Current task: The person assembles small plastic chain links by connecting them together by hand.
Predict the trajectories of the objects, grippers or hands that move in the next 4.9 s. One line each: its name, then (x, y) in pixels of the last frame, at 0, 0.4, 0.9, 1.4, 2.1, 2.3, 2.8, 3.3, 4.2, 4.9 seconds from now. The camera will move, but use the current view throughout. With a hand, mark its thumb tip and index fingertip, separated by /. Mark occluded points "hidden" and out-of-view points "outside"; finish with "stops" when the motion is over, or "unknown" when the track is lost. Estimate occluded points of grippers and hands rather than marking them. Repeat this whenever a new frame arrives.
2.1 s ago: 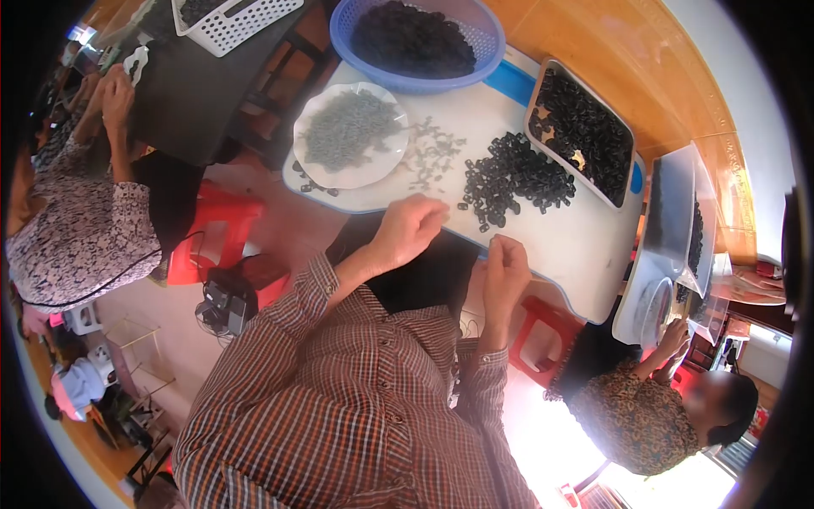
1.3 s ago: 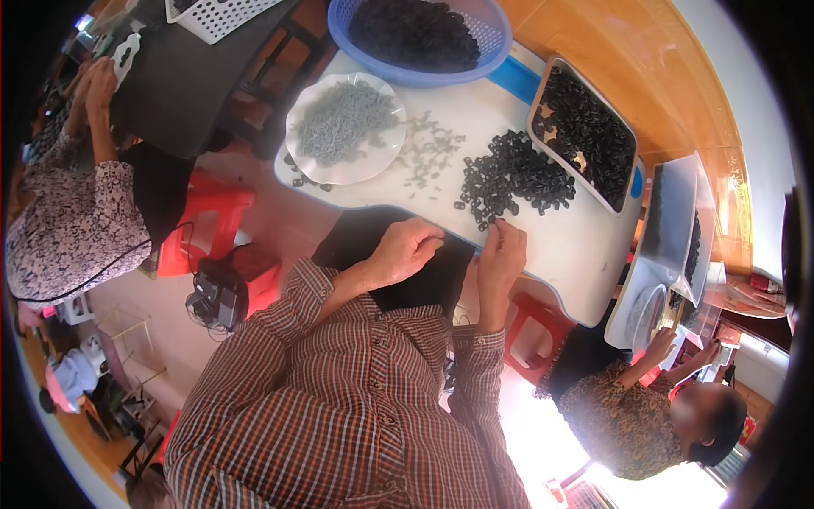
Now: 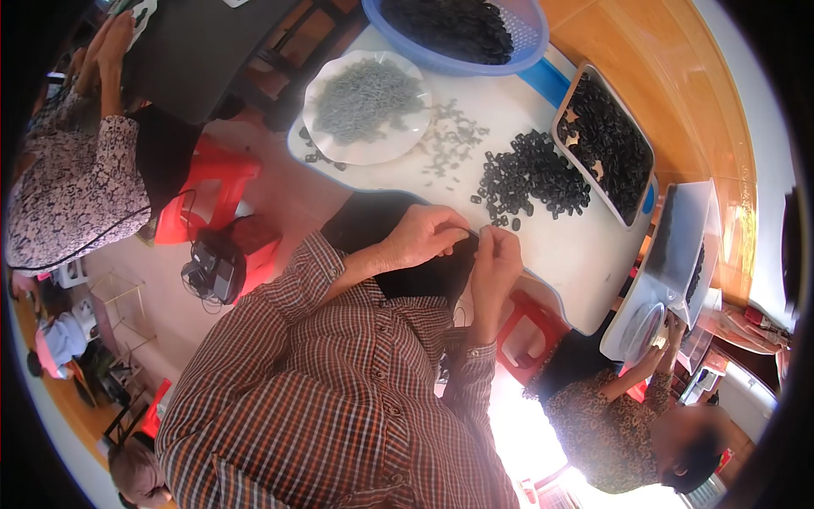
black oval plastic cap: (473, 234) (461, 227) (459, 223) (463, 217) (468, 209) stops
black plastic link frame: hidden (474, 200) (475, 208) (478, 227) (463, 224) (457, 226) (452, 226) (444, 223) (453, 218) (454, 222)
left hand: (461, 235)/(464, 230) (456, 228)/(457, 223) (454, 225)/(458, 216) (461, 219)/(468, 213) (458, 219)/(457, 223) (453, 220)/(453, 225) (444, 218)/(447, 228) (438, 217)/(437, 226) (419, 201)/(418, 194) (424, 193)/(421, 188)
right hand: (485, 230)/(487, 232) (480, 207)/(483, 198) (481, 208)/(484, 202) (489, 223)/(486, 221) (466, 225)/(466, 220) (463, 225)/(460, 221) (458, 226)/(456, 222) (445, 233)/(449, 218) (453, 223)/(454, 217) (453, 227)/(455, 220)

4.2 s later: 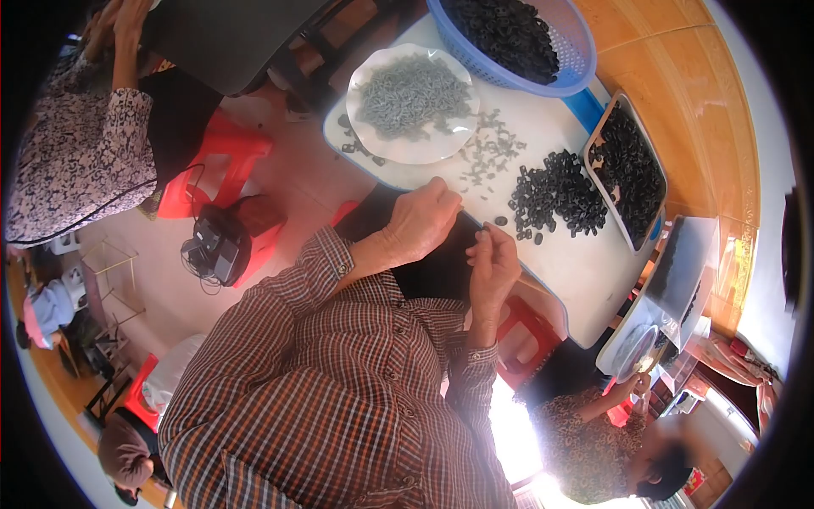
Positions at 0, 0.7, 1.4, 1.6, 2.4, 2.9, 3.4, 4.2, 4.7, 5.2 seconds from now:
black plastic link frame: (485, 228) (485, 232) (479, 217) (482, 216) (481, 215) (481, 216) (477, 210) (483, 201) (484, 221) (485, 228)
small gray plastic insert: hidden (471, 185) (475, 213) (478, 212) (481, 211) (480, 214) (476, 203) (471, 204) (478, 215) (484, 224)
left hand: (454, 208)/(455, 201) (460, 200)/(458, 195) (469, 211)/(468, 212) (471, 213)/(470, 214) (474, 209)/(476, 206) (473, 213)/(473, 212) (472, 196)/(467, 206) (457, 194)/(461, 200) (470, 202)/(474, 212) (476, 212)/(481, 221)
right hand: (485, 233)/(486, 227) (484, 237)/(485, 230) (482, 218)/(482, 215) (483, 218)/(483, 214) (482, 214)/(488, 210) (483, 215)/(486, 211) (477, 213)/(483, 208) (485, 206)/(484, 199) (486, 224)/(487, 215) (488, 234)/(490, 224)

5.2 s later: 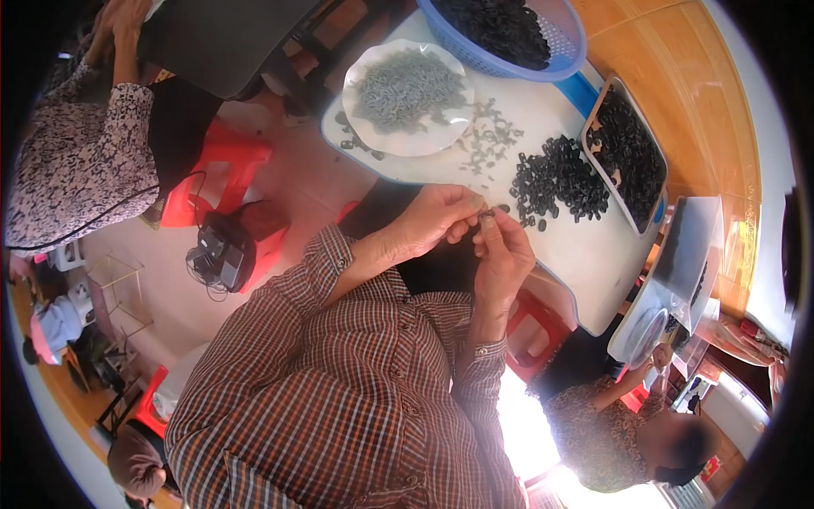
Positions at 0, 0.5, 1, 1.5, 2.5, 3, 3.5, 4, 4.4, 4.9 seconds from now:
black plastic link frame: (487, 214) (489, 219) (488, 221) (486, 226) (490, 227) (492, 229) (491, 230) (490, 231) stops
small gray plastic insert: (486, 210) (489, 215) (490, 218) (490, 221) (490, 226) (491, 227) (491, 228) hidden hidden hidden
left hand: (478, 198)/(483, 208) (480, 202)/(485, 215) (483, 209)/(486, 217) (484, 215)/(484, 220) (486, 217)/(484, 220) (488, 221)/(484, 227) (486, 219)/(485, 219) (488, 223)/(483, 226) (486, 225)/(484, 230) (486, 231)/(482, 236)
right hand: (491, 220)/(493, 210) (491, 224)/(495, 216) (491, 226)/(494, 219) (488, 229)/(492, 224) (496, 231)/(494, 224) (495, 233)/(495, 230) (499, 233)/(494, 230) (492, 233)/(491, 230) (495, 236)/(490, 233) (492, 239)/(488, 238)

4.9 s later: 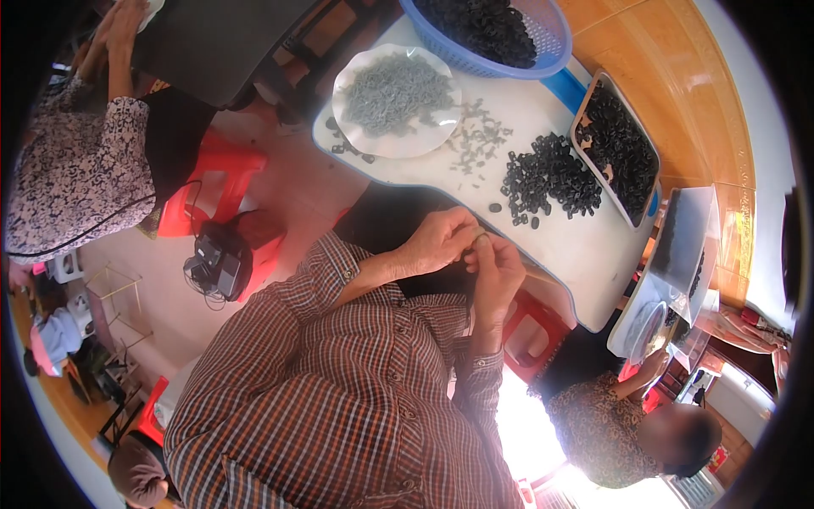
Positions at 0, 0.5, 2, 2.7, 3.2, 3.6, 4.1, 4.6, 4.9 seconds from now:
black plastic link frame: (481, 235) (502, 242) (519, 230) (520, 226) (518, 223) (516, 225) (509, 224) (504, 225) (504, 229)
left hand: (477, 230)/(474, 236) (471, 223)/(467, 215) (494, 215)/(503, 200) (486, 208)/(489, 191) (485, 210)/(490, 194) (484, 215)/(495, 202) (478, 212)/(493, 204) stops
right hand: (483, 238)/(480, 238) (506, 243)/(501, 244) (520, 231)/(516, 229) (520, 228)/(515, 226) (519, 226)/(515, 226) (518, 228)/(516, 226) (514, 226)/(510, 223) (509, 228)/(505, 223) (509, 232)/(504, 229)

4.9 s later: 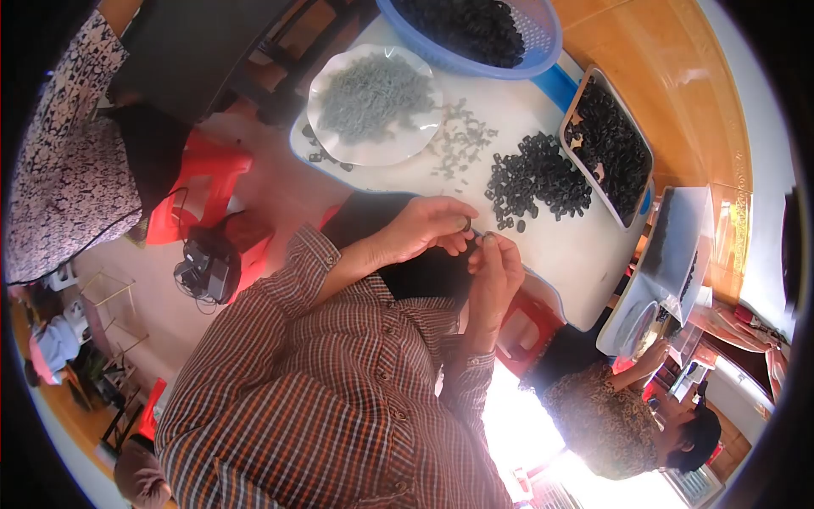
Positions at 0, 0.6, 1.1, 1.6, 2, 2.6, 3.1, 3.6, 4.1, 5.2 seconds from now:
black oval plastic cap: (467, 223) (468, 226) (470, 234) (465, 224) (465, 229) (466, 232) (468, 236) (467, 238) (466, 240) (461, 241)
black plastic link frame: (487, 235) (483, 236) (480, 238) (475, 236) (475, 237) (475, 237) (474, 239) (472, 241) (471, 241) (465, 244)
left hand: (459, 221)/(473, 215) (464, 234)/(477, 217) (462, 222)/(471, 224) (463, 231)/(475, 216) (461, 239)/(474, 221) (463, 243)/(476, 223) (463, 247)/(474, 229) (465, 251)/(476, 231) (461, 248)/(471, 233) (459, 249)/(468, 234)
right hand: (493, 239)/(488, 235) (489, 240)/(484, 236) (485, 243)/(481, 239) (482, 242)/(479, 237) (482, 245)/(478, 238) (479, 244)/(477, 239) (477, 244)/(476, 242) (477, 244)/(473, 245) (475, 246)/(470, 247) (473, 247)/(465, 245)

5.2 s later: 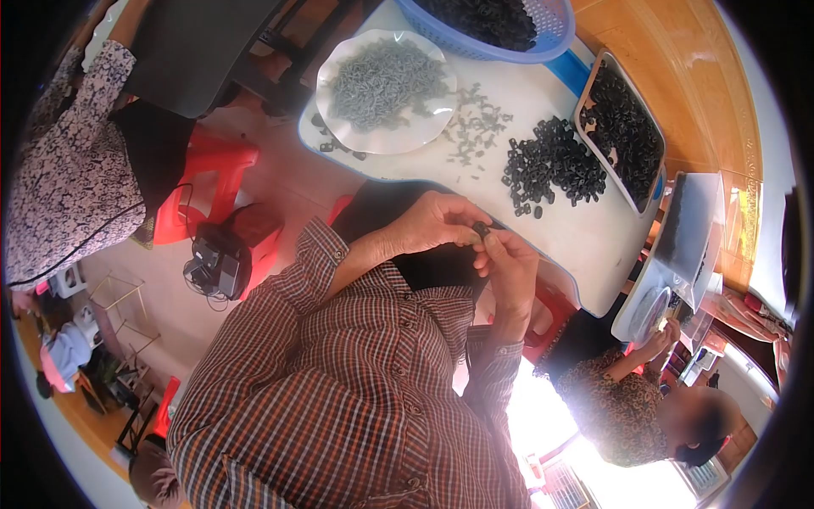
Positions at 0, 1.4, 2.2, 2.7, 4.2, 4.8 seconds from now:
black oval plastic cap: (480, 229) (479, 246) (488, 241) (480, 241) hidden hidden
left hand: (478, 237)/(487, 222) (478, 258)/(487, 244) (485, 253)/(498, 233) (476, 249)/(493, 233) (495, 161)/(495, 151) (478, 230)/(477, 221)
right hand: (492, 235)/(483, 232) (483, 247)/(484, 252) (499, 246)/(490, 245) (490, 245)/(484, 250) (504, 234)/(503, 230) (523, 220)/(529, 211)

